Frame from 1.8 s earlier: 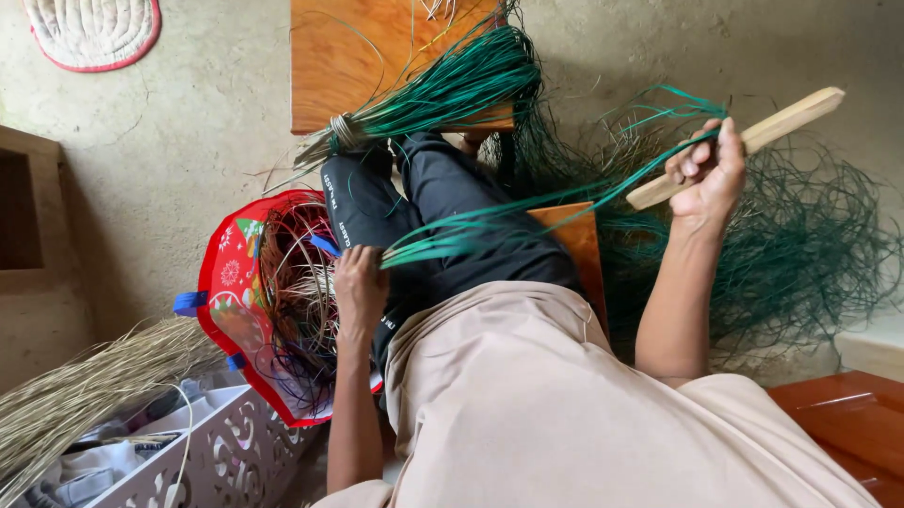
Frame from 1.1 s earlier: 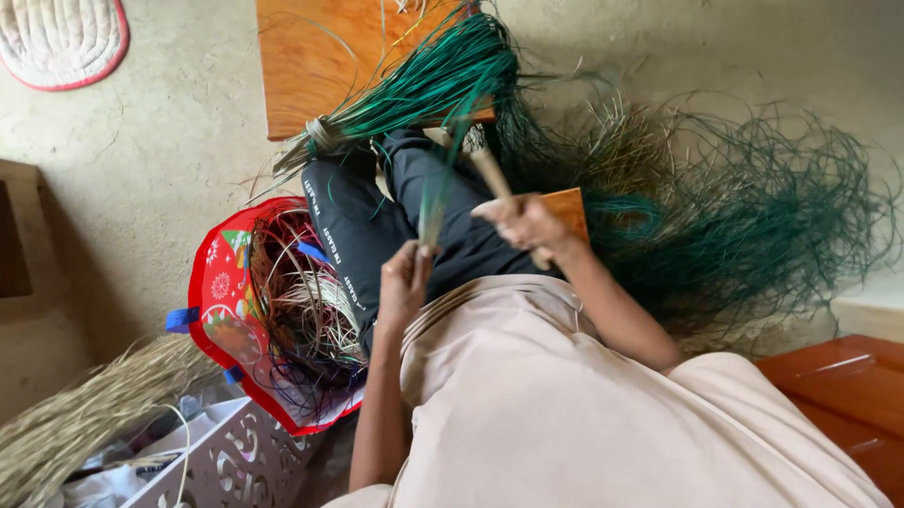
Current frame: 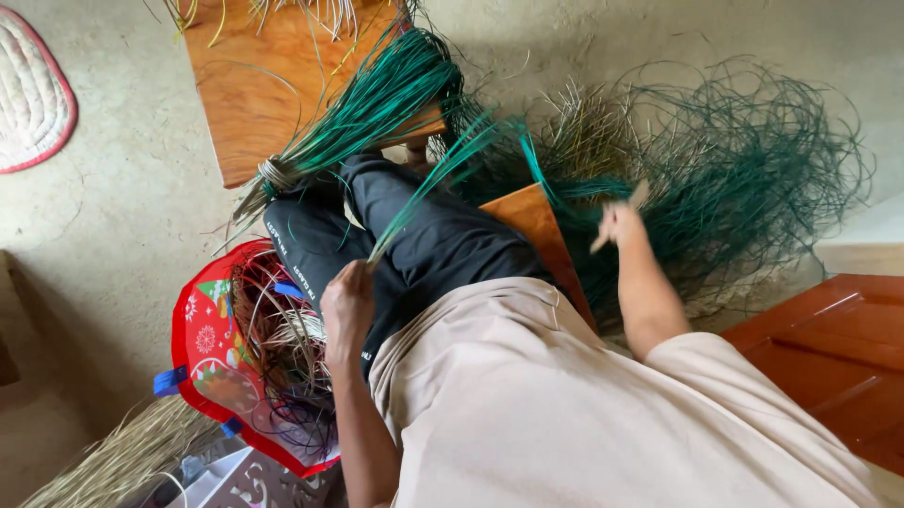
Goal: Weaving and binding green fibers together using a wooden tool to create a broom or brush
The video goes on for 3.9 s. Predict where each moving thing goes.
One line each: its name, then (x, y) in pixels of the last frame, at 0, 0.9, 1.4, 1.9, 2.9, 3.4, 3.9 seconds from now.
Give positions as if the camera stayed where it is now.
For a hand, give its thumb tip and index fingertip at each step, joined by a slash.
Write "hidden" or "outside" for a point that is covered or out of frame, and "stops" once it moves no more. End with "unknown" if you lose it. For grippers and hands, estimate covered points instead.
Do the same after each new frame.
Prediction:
flat wooden stick: (620, 216) (506, 169) (506, 174) (460, 222) (542, 120) (462, 226) (414, 174)
small bunch of green fibers: (459, 158) (442, 173) (465, 216) (448, 180) (368, 239) (367, 187) (401, 223)
left hand: (367, 271)/(370, 274) (407, 269)/(411, 274) (421, 280)/(427, 284) (412, 259)/(417, 268) (38, 460)/(38, 444) (349, 259)/(367, 269) (389, 268)/(415, 304)
right hand: (622, 186)/(614, 192) (504, 184)/(503, 196) (484, 172)/(481, 177) (426, 215)/(420, 215) (535, 95)/(535, 123) (432, 210)/(409, 209) (388, 179)/(393, 209)

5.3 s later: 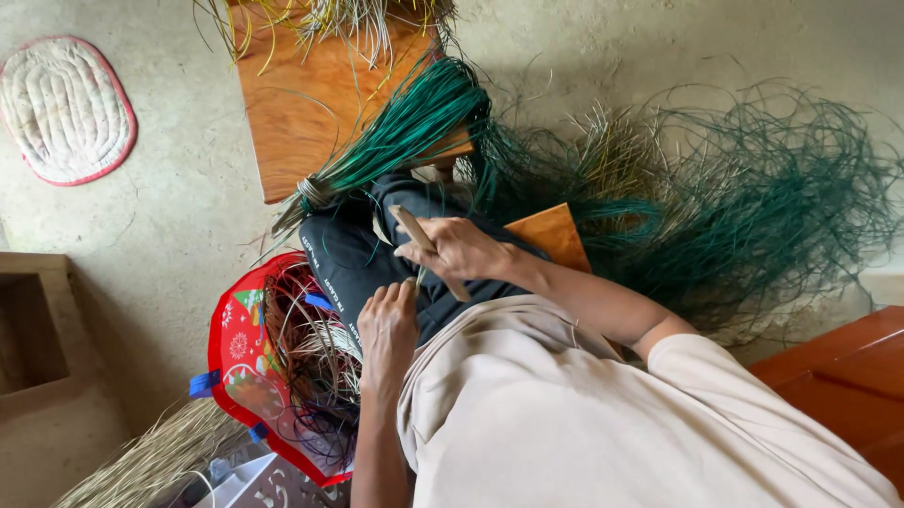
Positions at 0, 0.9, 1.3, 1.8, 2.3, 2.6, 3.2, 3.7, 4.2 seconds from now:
flat wooden stick: (429, 253) (556, 148) (419, 210) (523, 148) (613, 35) (433, 275) (562, 94) (425, 245) (439, 186)
small bunch of green fibers: (420, 271) (378, 263) (408, 230) (388, 253) (351, 248) (373, 247) (382, 263) (336, 232) (392, 292)
left hand: (416, 291)/(416, 288) (153, 456)/(141, 470) (425, 248)/(425, 257) (337, 319)/(358, 333) (331, 297)/(353, 308) (363, 281)/(387, 290) (257, 375)/(262, 379) (389, 294)/(395, 296) (364, 359)/(372, 368)
right hand: (403, 257)/(410, 262) (546, 126)/(550, 155) (408, 215)/(422, 223) (479, 142)/(500, 159) (574, 81)/(566, 80) (400, 268)/(383, 238) (550, 77)/(546, 93) (406, 241)/(392, 254) (414, 185)/(436, 196)

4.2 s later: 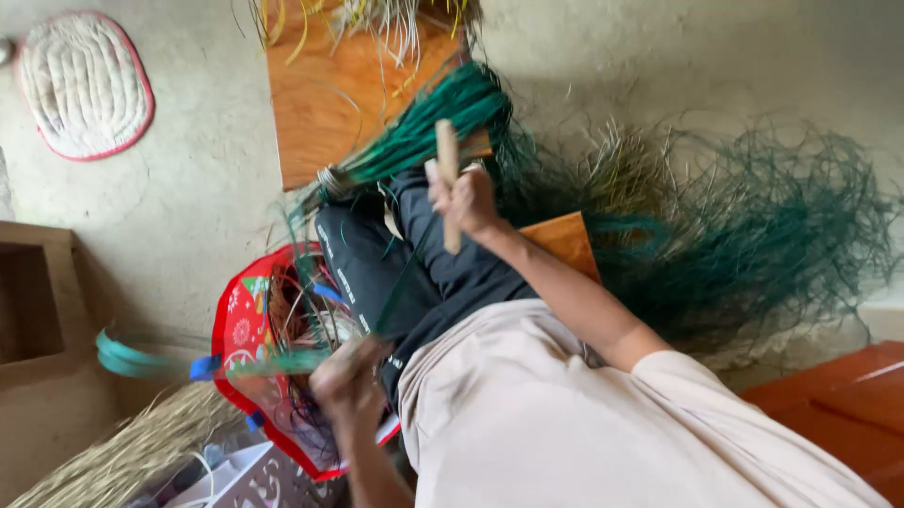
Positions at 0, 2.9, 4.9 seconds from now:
flat wooden stick: (449, 186) (619, 102) (668, 219)
small bunch of green fibers: (395, 289) (467, 148) (424, 217)
left hand: (364, 355)/(371, 364) (131, 328)/(118, 283) unknown
right hand: (424, 183)/(445, 196) (614, 76)/(596, 93) (681, 238)/(681, 225)

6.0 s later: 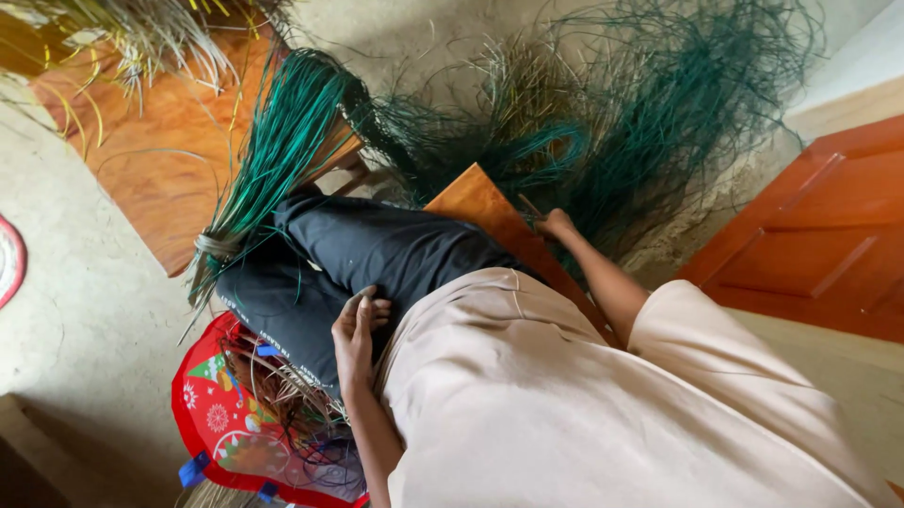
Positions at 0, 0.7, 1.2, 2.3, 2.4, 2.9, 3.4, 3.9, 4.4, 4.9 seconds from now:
flat wooden stick: (534, 210) (368, 161) (268, 168) (300, 136) (305, 134) (338, 98) (398, 228) (409, 243) (409, 266) (391, 286)
small bunch of green fibers: hidden hidden hidden hidden hidden (322, 116) (347, 188) (362, 180) (311, 190) (303, 233)
left hand: (365, 299)/(373, 288) (351, 289)/(360, 277) (344, 288)/(360, 272) (346, 288)/(361, 270) (347, 288)/(362, 270) (338, 292)/(351, 276) (275, 297)/(284, 283) (396, 271)/(400, 271) (384, 282)/(388, 285) (381, 274)/(389, 280)
right hand: (533, 223)/(538, 230) (370, 164)/(369, 162) (259, 171)/(260, 171) (285, 134)/(286, 143) (291, 134)/(293, 140) (323, 100)/(326, 108) (401, 232)/(388, 242) (395, 243)/(375, 251) (393, 272)/(390, 270) (375, 286)/(393, 297)

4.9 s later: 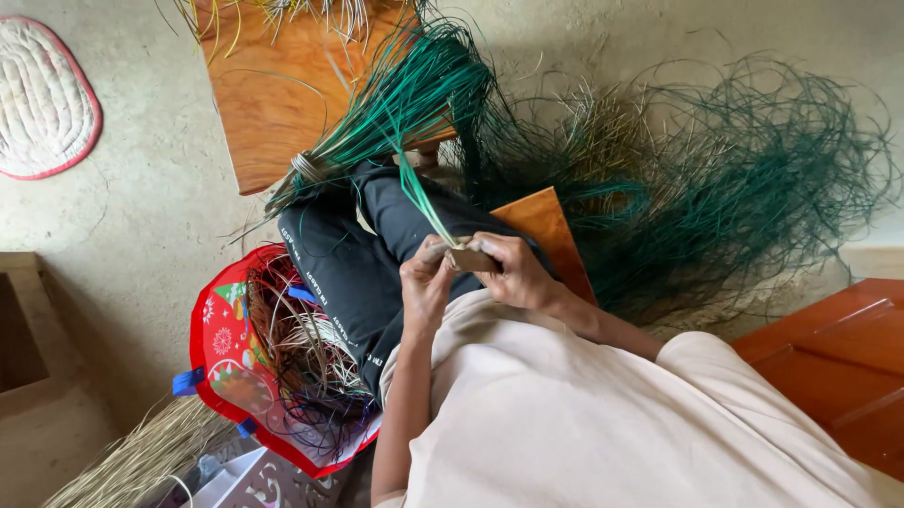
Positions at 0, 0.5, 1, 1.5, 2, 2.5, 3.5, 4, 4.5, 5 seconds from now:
flat wooden stick: (476, 260) (463, 275) (484, 254) (480, 261) (481, 244) (475, 254) (477, 255) (479, 253) (501, 237) (585, 145)
small bunch of green fibers: (414, 183) (389, 181) (417, 158) (429, 162) (452, 152) (410, 168) (435, 168) (434, 168) (494, 149) (467, 152)
left hand: (463, 247)/(467, 255) (443, 234)/(445, 257) (470, 242)/(474, 234) (458, 237)/(468, 242) (467, 248)/(466, 246) (452, 245)/(453, 244) (465, 248)/(460, 251) (468, 247)/(467, 248) (481, 266)/(471, 292) (190, 337)/(208, 318)
right hand: (463, 254)/(473, 271) (459, 272)/(477, 278) (469, 254)/(489, 277) (465, 262)/(493, 278) (471, 246)/(477, 259) (468, 258)/(472, 264) (463, 256)/(477, 268) (466, 255)/(486, 269) (475, 226)/(475, 235) (570, 120)/(566, 129)

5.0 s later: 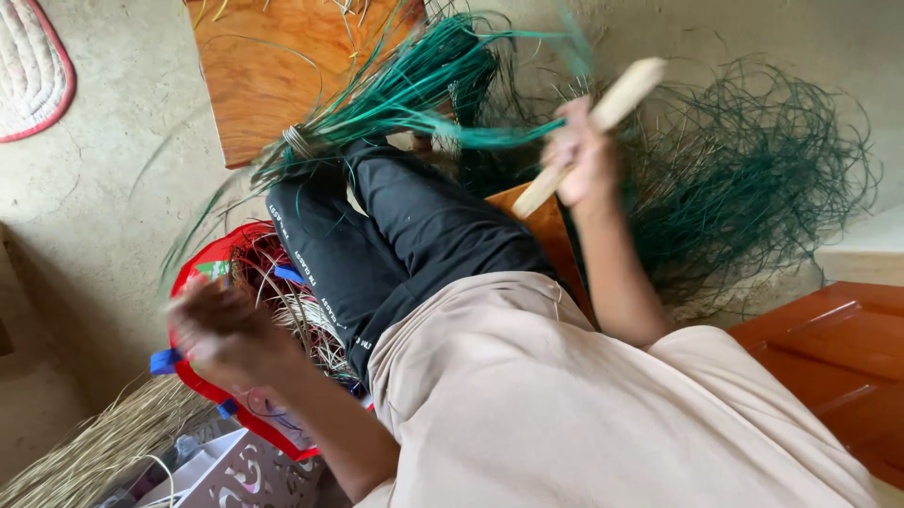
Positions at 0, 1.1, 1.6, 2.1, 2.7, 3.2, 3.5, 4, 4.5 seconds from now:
flat wooden stick: (589, 137) (707, 155) (584, 221) (615, 145) (598, 138) (501, 202) (496, 203) (467, 184) (548, 135)
small bunch of green fibers: (473, 135) (178, 152) (513, 74) (541, 167) (488, 112) (472, 153) (466, 171) (445, 160) (373, 229)
left hand: (176, 312)/(196, 292) (255, 189)/(253, 164) (475, 149)/(479, 161) (441, 234)/(436, 242) (434, 194)/(440, 221) (461, 196)/(453, 226) (462, 198)/(452, 226) (460, 210)/(447, 239) (172, 348)/(181, 325)
right hand: (576, 111)/(571, 120) (750, 121)/(714, 114) (591, 185)/(573, 189) (602, 124)/(589, 130) (590, 145)/(588, 160) (481, 181)/(477, 196) (475, 181)/(474, 204) (448, 159)/(461, 187) (546, 103)/(540, 131)

